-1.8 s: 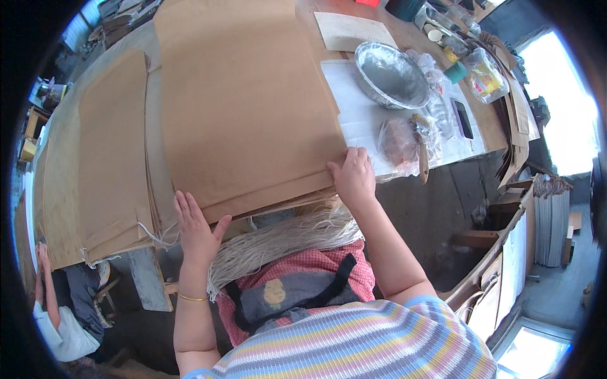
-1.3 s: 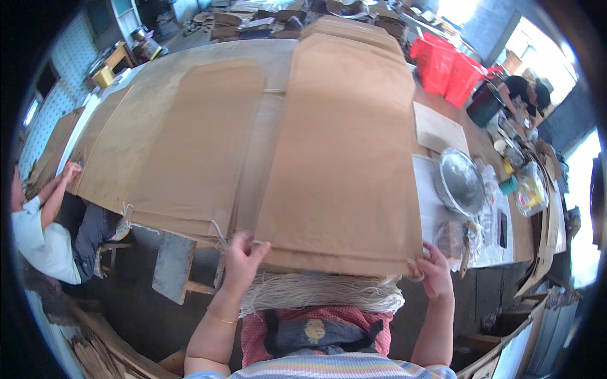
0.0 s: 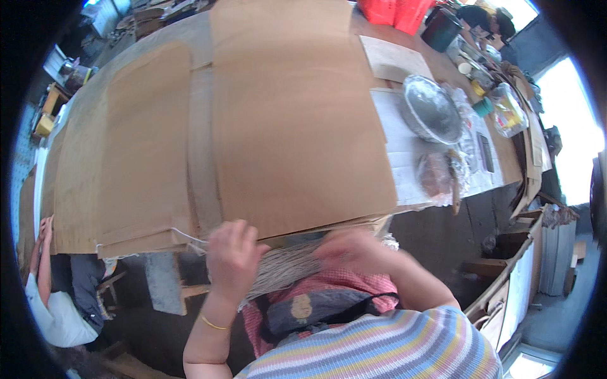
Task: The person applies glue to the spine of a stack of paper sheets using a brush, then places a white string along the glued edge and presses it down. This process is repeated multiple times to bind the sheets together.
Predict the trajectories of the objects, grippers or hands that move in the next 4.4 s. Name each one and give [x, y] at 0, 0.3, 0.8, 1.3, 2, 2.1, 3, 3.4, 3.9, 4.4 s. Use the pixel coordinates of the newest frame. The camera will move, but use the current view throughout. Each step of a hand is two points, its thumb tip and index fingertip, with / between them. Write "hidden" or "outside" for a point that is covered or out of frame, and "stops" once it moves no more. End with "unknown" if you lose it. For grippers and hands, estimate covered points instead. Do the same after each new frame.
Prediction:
wooden-handled glue brush: [456, 182] [459, 182] [450, 118] [462, 117] [300, 218] [293, 218] [461, 184] [458, 191] stops
white string: hidden hidden hidden hidden [286, 248] [286, 248] [301, 253] [316, 288] [317, 203] [327, 204]
left hand: [260, 248]/[253, 231] [279, 241]/[274, 221] [285, 276]/[282, 267] [275, 288]/[279, 282] [262, 260]/[259, 257] [262, 259]/[258, 257] [255, 261]/[254, 265] [230, 304]/[227, 306] [240, 218]/[237, 217] [243, 221]/[243, 215]
right hand: [330, 265]/[319, 255] [461, 205]/[458, 186] [445, 116]/[448, 122] [464, 111]/[462, 121] [298, 220]/[294, 212] [292, 220]/[289, 212] [462, 191]/[460, 180] [378, 274]/[369, 266] [386, 192]/[388, 188] [387, 205]/[403, 195]

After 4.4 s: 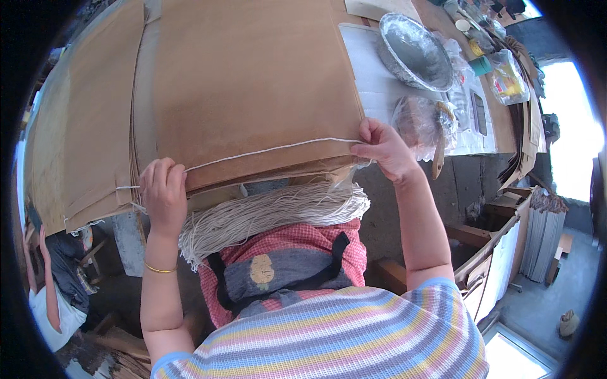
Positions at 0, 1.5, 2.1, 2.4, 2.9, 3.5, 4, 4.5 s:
wooden-handled glue brush: [441, 142] [441, 142] [441, 142] [441, 142] [441, 142] [441, 142] [442, 140] [440, 63]
brown paper sheet: [251, 71] [245, 66] [251, 59] [244, 65] [146, 76] [96, 111] [96, 130] [96, 130]
white string: [270, 149] [143, 190] [145, 188] [147, 189] [149, 190] [152, 191] [131, 191] [131, 191]
left hand: [182, 174]/[180, 168] [209, 166]/[190, 146] [207, 175]/[172, 150] [189, 173]/[161, 154] [103, 217]/[109, 220] [69, 209]/[70, 212] [207, 193]/[198, 184] [225, 192]/[214, 181]
right hand: [349, 151]/[370, 141] [308, 138]/[313, 110] [337, 139]/[358, 130] [348, 134]/[356, 135] [252, 152]/[246, 147] [137, 192]/[141, 178] [452, 162]/[443, 138] [435, 59]/[436, 67]

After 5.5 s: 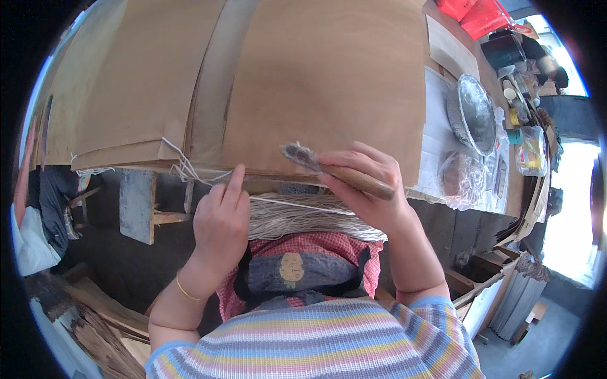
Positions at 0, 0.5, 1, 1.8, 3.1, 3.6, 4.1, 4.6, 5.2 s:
wooden-handled glue brush: [337, 171] [320, 152] [414, 155] [476, 196] stops
brown paper sheet: [327, 81] [327, 81] [327, 81] [327, 81] [327, 81] [332, 65] [342, 69] [346, 61] [335, 49]
white string: [285, 204] [290, 200] [307, 201] [339, 227] [338, 157] hidden hidden hidden [404, 204]
left hand: [242, 207]/[241, 201] [251, 197]/[247, 194] [237, 196]/[237, 197] [199, 208]/[201, 205] [250, 166]/[261, 150] [249, 137]/[239, 136] [270, 171]/[236, 124] [267, 159]/[227, 120] [229, 170]/[225, 178]
right hand: [327, 178]/[328, 167] [316, 153]/[318, 148] [416, 154]/[419, 155] [409, 232]/[406, 225] [402, 174]/[415, 164] [387, 153]/[394, 145] [373, 175]/[406, 153] [390, 165]/[408, 163] [409, 182]/[408, 171]

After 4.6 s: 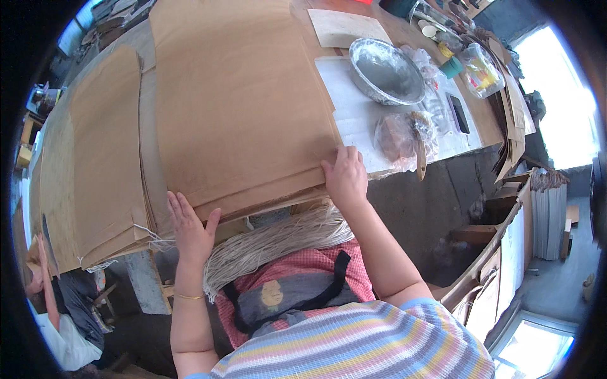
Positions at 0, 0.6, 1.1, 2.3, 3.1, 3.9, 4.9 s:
wooden-handled glue brush: [420, 148] [420, 148] [420, 148] [443, 106] [417, 72] [222, 186] [425, 126]
brown paper sheet: [242, 99] [215, 100] [94, 154] [106, 152] stops
white string: hidden [341, 194] [156, 221] [141, 228] stops
white string: hidden hidden hidden hidden hidden [228, 238] [258, 228]
left hand: [216, 210]/[176, 194] [188, 231]/[189, 238] [75, 248]/[80, 256] [223, 221]/[209, 207] [235, 273]/[236, 265] [209, 242]/[206, 239] [202, 236]/[198, 238]
right hand: [325, 164]/[340, 154] [345, 171]/[341, 162] [158, 201]/[159, 190] [437, 111]/[438, 107] [419, 59]/[426, 74] [226, 191]/[225, 186] [421, 134]/[420, 120]

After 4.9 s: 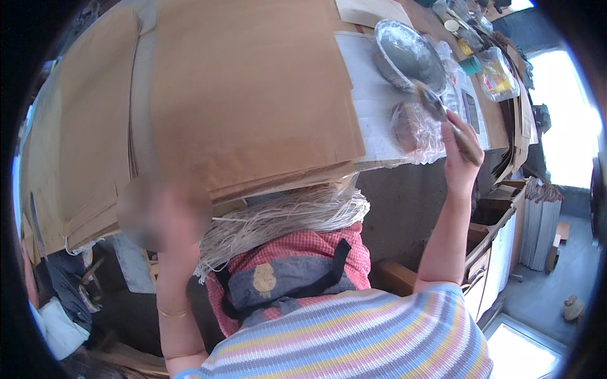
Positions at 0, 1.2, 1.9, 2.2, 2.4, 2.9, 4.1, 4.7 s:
wooden-handled glue brush: [450, 123] [439, 144] stops
brown paper sheet: [251, 85] [251, 85] [251, 85] [239, 77] [240, 75] [243, 63] [88, 122] [91, 145]
white string: [256, 210] [260, 156] [252, 162] hidden hidden hidden [145, 198] [127, 210]
left hand: [194, 217]/[189, 219] [175, 178]/[168, 173] [192, 195]/[191, 177] [185, 175]/[176, 173] [205, 173]/[186, 155] [206, 188]/[166, 163] [62, 225]/[62, 230] [236, 200]/[230, 187]
right hand: [441, 130]/[443, 115] [345, 143]/[352, 131] [327, 154]/[323, 147] [321, 138]/[325, 128] [306, 146]/[306, 118] [331, 143]/[349, 129] [133, 208]/[138, 185] [441, 160]/[435, 140]

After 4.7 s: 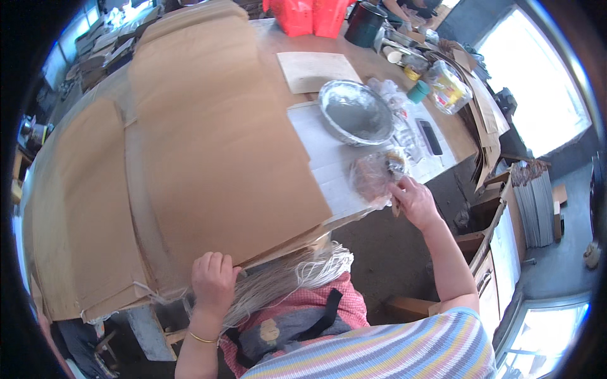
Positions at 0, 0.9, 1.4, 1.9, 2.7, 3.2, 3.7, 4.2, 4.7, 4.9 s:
wooden-handled glue brush: [396, 182] [379, 113] [257, 249] [224, 259] [390, 162] [390, 187] stops
brown paper sheet: [223, 152] [223, 152] [223, 152] [223, 152] [223, 152] [223, 152] [223, 152] [223, 152] [218, 171] [219, 171]
white string: hidden hidden [242, 296] [237, 283] [252, 281] [260, 311] [251, 235] [258, 236] hidden hidden
left hand: [232, 273]/[226, 263] [236, 313]/[235, 309] [211, 314]/[207, 305] [217, 299]/[215, 299] [210, 299]/[206, 303] [185, 340]/[183, 342] [187, 268]/[184, 267] [200, 275]/[201, 261] [196, 260]/[190, 260] [196, 257]/[187, 256]
right hand: [403, 196]/[392, 181] [373, 106]/[381, 118] [259, 257]/[251, 247] [221, 263]/[219, 255] [393, 175]/[390, 162] [328, 279]/[316, 277] [315, 203]/[319, 195] [314, 217]/[326, 206] [299, 207]/[301, 203] [299, 205]/[299, 187]

